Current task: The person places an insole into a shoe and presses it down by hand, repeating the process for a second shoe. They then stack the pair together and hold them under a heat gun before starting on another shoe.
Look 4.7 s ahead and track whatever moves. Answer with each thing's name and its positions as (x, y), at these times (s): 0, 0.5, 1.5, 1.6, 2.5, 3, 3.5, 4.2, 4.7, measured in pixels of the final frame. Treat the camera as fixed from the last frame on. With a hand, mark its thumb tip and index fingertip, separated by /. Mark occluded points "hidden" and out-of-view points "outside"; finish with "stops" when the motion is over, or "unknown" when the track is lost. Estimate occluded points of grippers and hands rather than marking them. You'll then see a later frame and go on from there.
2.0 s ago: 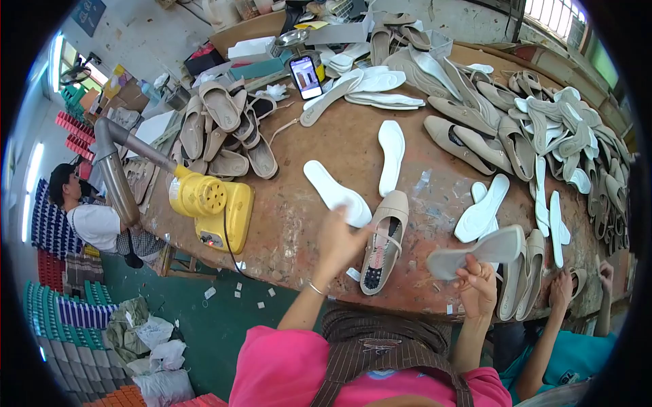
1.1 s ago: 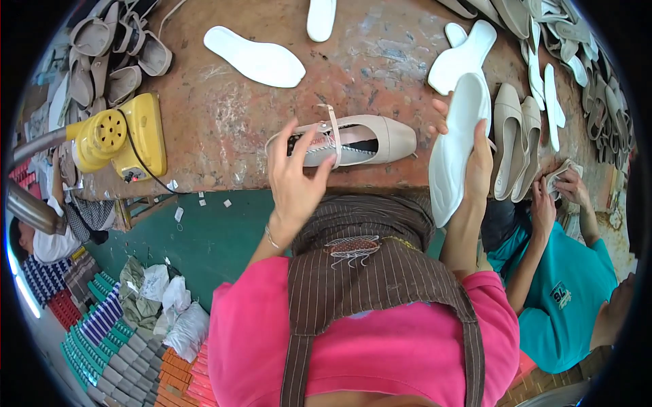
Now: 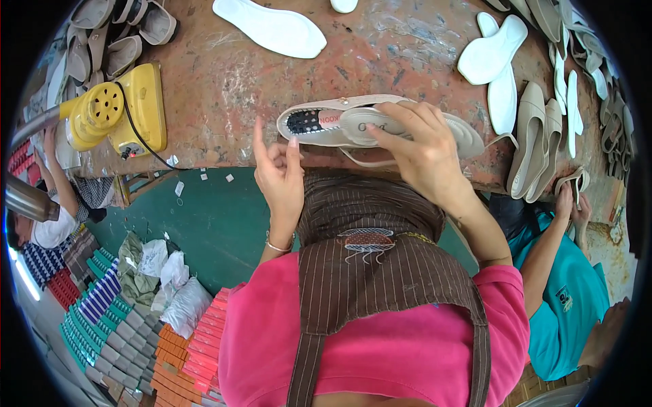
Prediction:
beige flat shoe with strap: (341, 118) (351, 116) (356, 123) (359, 122) (393, 85) (392, 95) (395, 92) (375, 78) (209, 87)
white and beige insole: (410, 130) (370, 129) (362, 127) (365, 126) (400, 92) hidden hidden (372, 84) (203, 89)
left hand: (295, 140)/(270, 120) (317, 145)/(286, 114) (286, 117)/(285, 121) (287, 118)/(286, 122) (383, 172)/(388, 145) (386, 179)/(387, 155) (389, 180)/(392, 156) (376, 146)/(375, 131) (241, 126)/(205, 104)
right hand: (393, 148)/(376, 128) (335, 140)/(323, 126) (345, 146)/(338, 131) (347, 144)/(340, 130) (377, 115)/(383, 78) (386, 114)/(389, 81) (387, 110)/(394, 77) (467, 18)/(461, 0) outside

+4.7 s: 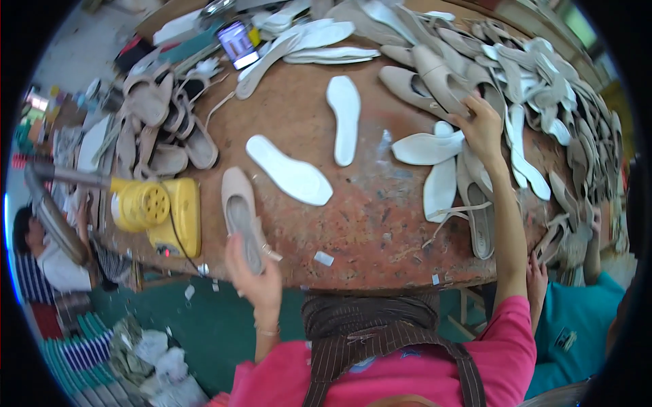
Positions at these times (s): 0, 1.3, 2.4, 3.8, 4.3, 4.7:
beige flat shoe with strap: (443, 81) (358, 245) (338, 242) (364, 231) (365, 219) (365, 221)
white and beige insole: (344, 119) (442, 207) (351, 252) (365, 240) (357, 219) (363, 221)
left hand: (267, 253)/(241, 233) (318, 257)/(313, 235) (311, 260)/(293, 246) (363, 288)/(353, 288) (372, 288)/(368, 266) (369, 289)/(369, 269)
right hand: (452, 116)/(461, 106) (432, 167)/(446, 160) (328, 261)/(318, 253) (378, 223)/(381, 204) (358, 236)/(362, 206) (351, 242)/(358, 213)

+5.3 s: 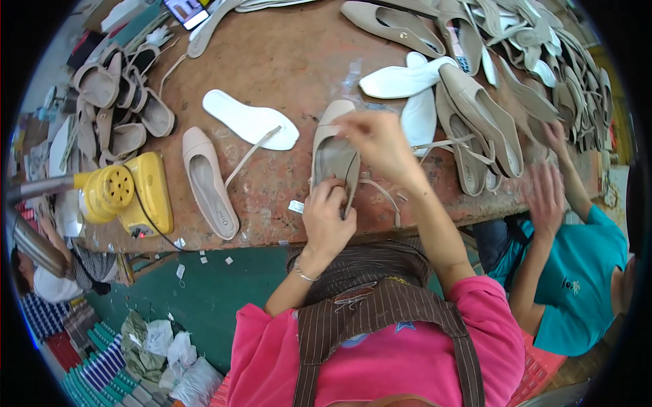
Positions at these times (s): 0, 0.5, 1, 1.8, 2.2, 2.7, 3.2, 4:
beige flat shoe with strap: (335, 158) (212, 172) (198, 163) (202, 181) stops
white and beige insole: (334, 166) (208, 182) (195, 171) (203, 193) stops
beige flat shoe with strap: (392, 27) (392, 27) (392, 27) (316, 162) (343, 187) (343, 185) (355, 192) (354, 163)
white and beige insole: (251, 120) (261, 117) (419, 40) (422, 198) (381, 173) (335, 198) (334, 197) (348, 198)
left hand: (347, 211)/(340, 200) (239, 204)/(226, 199) (223, 200)/(216, 200) (296, 195)/(284, 164) (293, 197)/(274, 185) (303, 208)/(283, 195) (291, 201)/(287, 197) (371, 239)/(360, 233)
right hand: (350, 134)/(342, 123) (259, 129)/(264, 113) (413, 39)/(421, 36) (420, 203)/(403, 146) (402, 186)/(400, 146) (330, 207)/(318, 202) (326, 216)/(307, 209) (374, 184)/(368, 170)

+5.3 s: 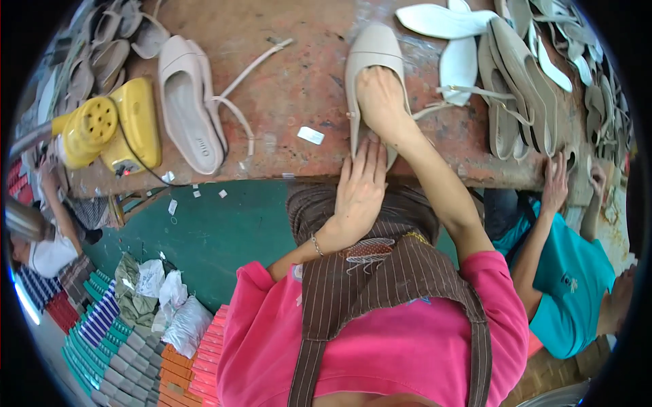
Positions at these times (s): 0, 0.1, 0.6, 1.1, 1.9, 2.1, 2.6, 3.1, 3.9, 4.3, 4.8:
beige flat shoe with strap: (210, 102) (210, 102) (210, 102) (210, 102) (252, 101) (226, 111) (152, 243) (108, 210) (94, 201) (95, 211) (213, 185)
beige flat shoe with strap: (189, 105) (189, 105) (189, 105) (189, 105) (203, 95) (211, 110) (143, 255) (105, 220) (93, 213) (95, 223) (200, 187)
beige flat shoe with strap: (376, 94) (384, 94) (379, 101) (185, 94) (233, 72) (192, 100) (137, 249) (105, 229) (93, 222) (95, 234) (203, 184)
white and beige insole: (371, 127) (384, 89) (379, 119) (187, 110) (236, 89) (193, 112) hidden hidden hidden hidden hidden
left hand: (382, 186)/(378, 154) (390, 187)/(383, 149) (360, 138)/(345, 132) (176, 127)/(170, 126) (229, 109)/(195, 94) (205, 138)/(201, 124) (167, 274)/(162, 257) (120, 228)/(118, 215) (110, 220)/(106, 205) (113, 227)/(108, 213) (204, 231)/(202, 212)
right hand: (363, 99)/(367, 76) (367, 93)/(370, 79) (441, 113)/(435, 92) (421, 131)/(413, 116) (424, 129)/(416, 115) (421, 129)/(412, 114) (429, 123)/(420, 109) (436, 126)/(428, 111) (437, 126)/(430, 111) (439, 127)/(431, 113) (433, 131)/(428, 115)

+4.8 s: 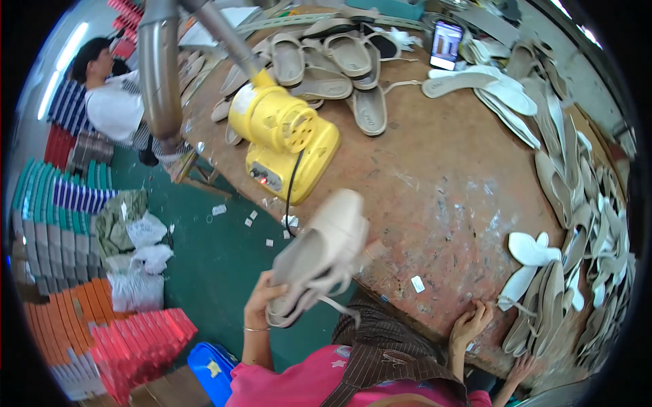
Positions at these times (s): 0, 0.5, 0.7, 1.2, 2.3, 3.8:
beige flat shoe with strap: (548, 309) (548, 309) (548, 309) (543, 300) (425, 283) (400, 259)
beige flat shoe with strap: hidden hidden hidden hidden (470, 288) (515, 314)
left hand: (286, 285)/(289, 268) (288, 75)/(275, 64) (374, 174)/(364, 144) (394, 265)/(398, 253) (440, 299)/(438, 281) (395, 289)/(396, 268)
right hand: (473, 315)/(476, 303) (461, 312)/(466, 305) (497, 328)/(507, 320) (523, 339)/(543, 327) (452, 341)/(448, 328) (510, 334)/(511, 325)

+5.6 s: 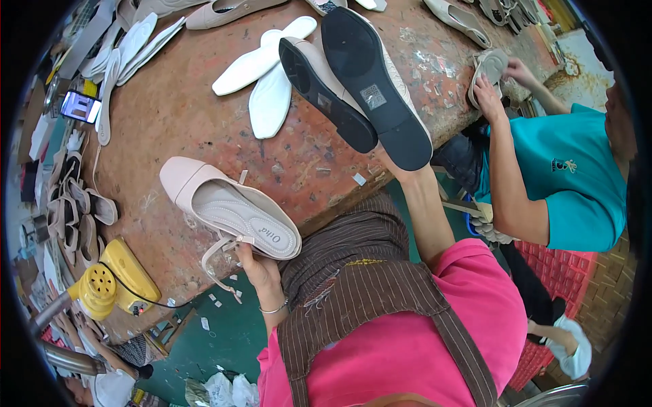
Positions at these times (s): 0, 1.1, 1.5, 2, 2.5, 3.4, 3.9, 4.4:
beige flat shoe with strap: (231, 208) (217, 210) (247, 191) (237, 195) (199, 233) hidden hidden hidden
beige flat shoe with strap: (377, 86) (231, 193) (227, 213) (223, 218) (199, 203) hidden hidden hidden
beige flat shoe with strap: (326, 95) (241, 145) (252, 148) (248, 137) (327, 122) (353, 100) (174, 114) (127, 211)
beige flat shoe with strap: hidden hidden hidden hidden (229, 6) (229, 6) (229, 6) (221, 48)
left hand: (235, 240)/(237, 222) (279, 240)/(233, 218) (254, 242)/(249, 220) (252, 244)/(248, 221) (249, 245)/(248, 216) (76, 260)/(68, 260) (223, 175)/(190, 151) (154, 241)/(131, 244)
right hand: (388, 119)/(380, 105) (281, 209)/(270, 194) (290, 172)/(292, 166) (309, 176)/(309, 169) (268, 259)/(255, 255) (412, 107)/(408, 87) (275, 118)/(271, 108) (223, 56)/(226, 53)

